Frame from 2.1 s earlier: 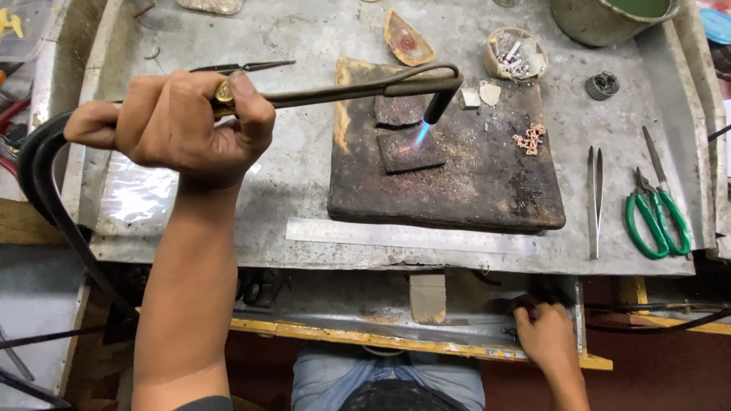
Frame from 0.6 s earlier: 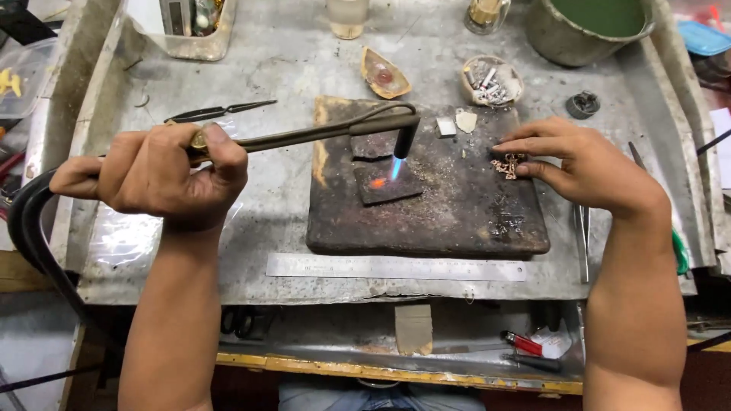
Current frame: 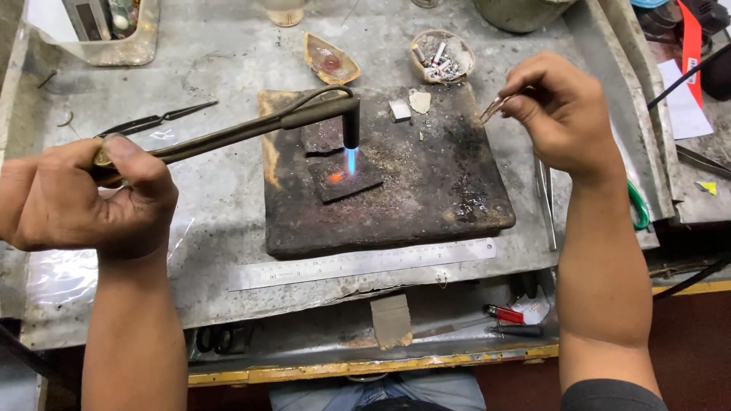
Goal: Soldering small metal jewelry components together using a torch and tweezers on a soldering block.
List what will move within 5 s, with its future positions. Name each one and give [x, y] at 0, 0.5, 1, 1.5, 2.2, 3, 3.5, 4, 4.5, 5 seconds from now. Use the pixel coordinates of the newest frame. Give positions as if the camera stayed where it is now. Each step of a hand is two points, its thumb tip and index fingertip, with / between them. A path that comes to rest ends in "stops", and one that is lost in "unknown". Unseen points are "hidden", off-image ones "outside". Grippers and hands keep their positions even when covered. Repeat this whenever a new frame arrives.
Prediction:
small copper-colored chain: [491, 112] [467, 139] [464, 136] [468, 137] [470, 138] [461, 141] stops
left hand: [99, 145]/[109, 162] [94, 141]/[107, 171] [90, 138]/[110, 161] [122, 151]/[127, 164] [101, 137]/[116, 163] [118, 152]/[126, 166] [99, 148]/[124, 172] [97, 148]/[128, 171] stops
right hand: [503, 98]/[506, 95] [493, 105]/[489, 101] [474, 133]/[472, 117] [481, 119]/[473, 117] [478, 135]/[473, 127] [468, 151]/[455, 128] [464, 151]/[454, 133] [464, 151]/[454, 133] [464, 150]/[455, 132] [473, 152]/[458, 138]

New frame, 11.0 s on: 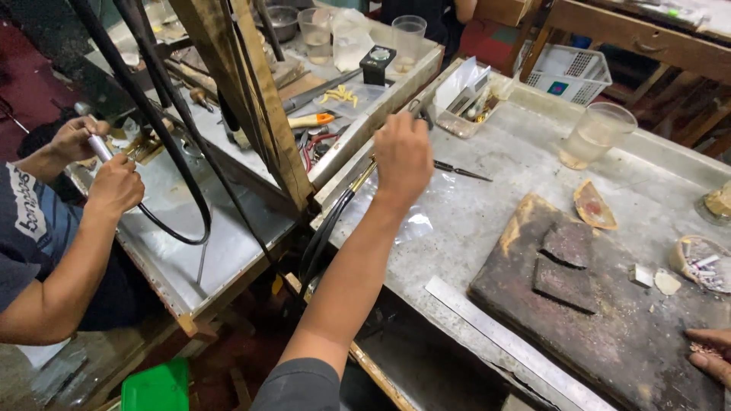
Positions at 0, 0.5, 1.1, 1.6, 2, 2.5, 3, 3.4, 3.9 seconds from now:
small copper-colored chain: [708, 351] [700, 355] [627, 313] [558, 274] [558, 278] [564, 275] stops
left hand: [420, 141]/[420, 134] [463, 146]/[449, 153] [464, 147]/[449, 155] stops
right hand: [688, 354]/[684, 328] [699, 359]/[696, 349] [653, 312]/[647, 303] [596, 267]/[589, 254] [573, 289]/[567, 274] [591, 275]/[584, 266] [583, 289]/[569, 268] [572, 290]/[563, 273] [612, 269]/[620, 263]

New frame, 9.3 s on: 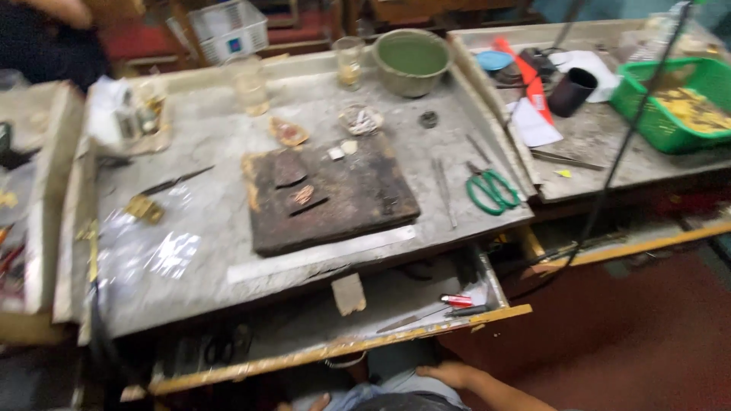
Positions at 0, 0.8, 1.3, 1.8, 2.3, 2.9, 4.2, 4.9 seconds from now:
right hand: [416, 368]/[432, 385] [417, 368]/[433, 391] [412, 358]/[400, 351] [446, 189]/[442, 187] [293, 180]/[284, 176] [307, 207]/[291, 195] [304, 211]/[302, 201] [300, 202]/[282, 192]

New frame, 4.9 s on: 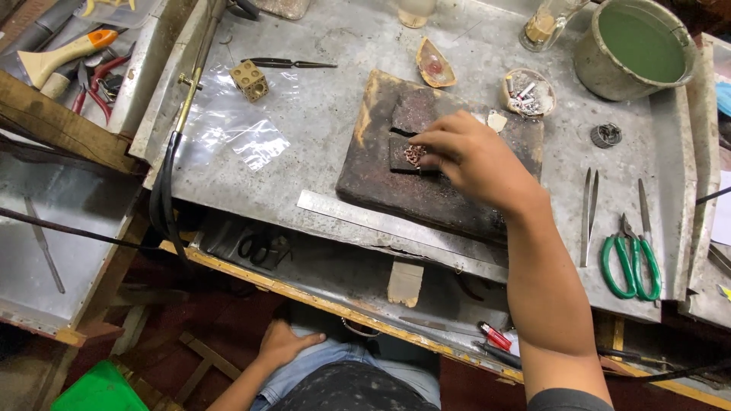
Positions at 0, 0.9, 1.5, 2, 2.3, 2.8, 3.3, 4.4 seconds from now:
left hand: [326, 336]/[297, 345] [326, 336]/[294, 339] [326, 335]/[294, 336] [325, 336]/[292, 335] [321, 342]/[296, 339] [316, 351]/[286, 330] [313, 330]/[295, 326] [371, 14]/[363, 40]
right hand: [422, 164]/[411, 141] [426, 158]/[413, 135] [425, 140]/[428, 130] [438, 123]/[445, 141] [437, 132]/[445, 139] [445, 121]/[451, 128] [462, 89]/[467, 120] [431, 133]/[432, 127]

